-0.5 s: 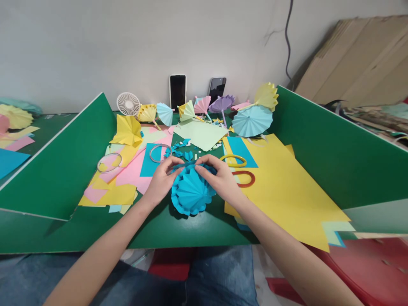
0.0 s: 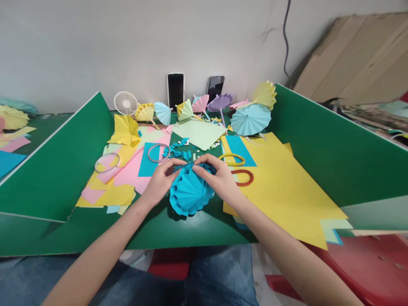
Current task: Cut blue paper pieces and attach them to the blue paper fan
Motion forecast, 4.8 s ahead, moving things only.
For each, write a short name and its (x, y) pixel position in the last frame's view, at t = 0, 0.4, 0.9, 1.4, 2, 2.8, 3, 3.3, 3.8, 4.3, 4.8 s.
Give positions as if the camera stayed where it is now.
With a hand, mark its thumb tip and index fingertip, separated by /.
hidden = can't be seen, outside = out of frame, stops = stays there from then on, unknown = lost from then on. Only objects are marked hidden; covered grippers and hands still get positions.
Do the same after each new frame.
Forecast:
right hand: (194, 167)/(196, 167) (195, 166)/(195, 167) (194, 168)/(197, 167) (196, 167)/(198, 166) (195, 166)/(198, 166) (193, 167)/(191, 168) (191, 170)/(187, 168) (191, 169)/(191, 170) (192, 168)/(193, 169) (191, 171)/(188, 165) (193, 168)/(193, 168)

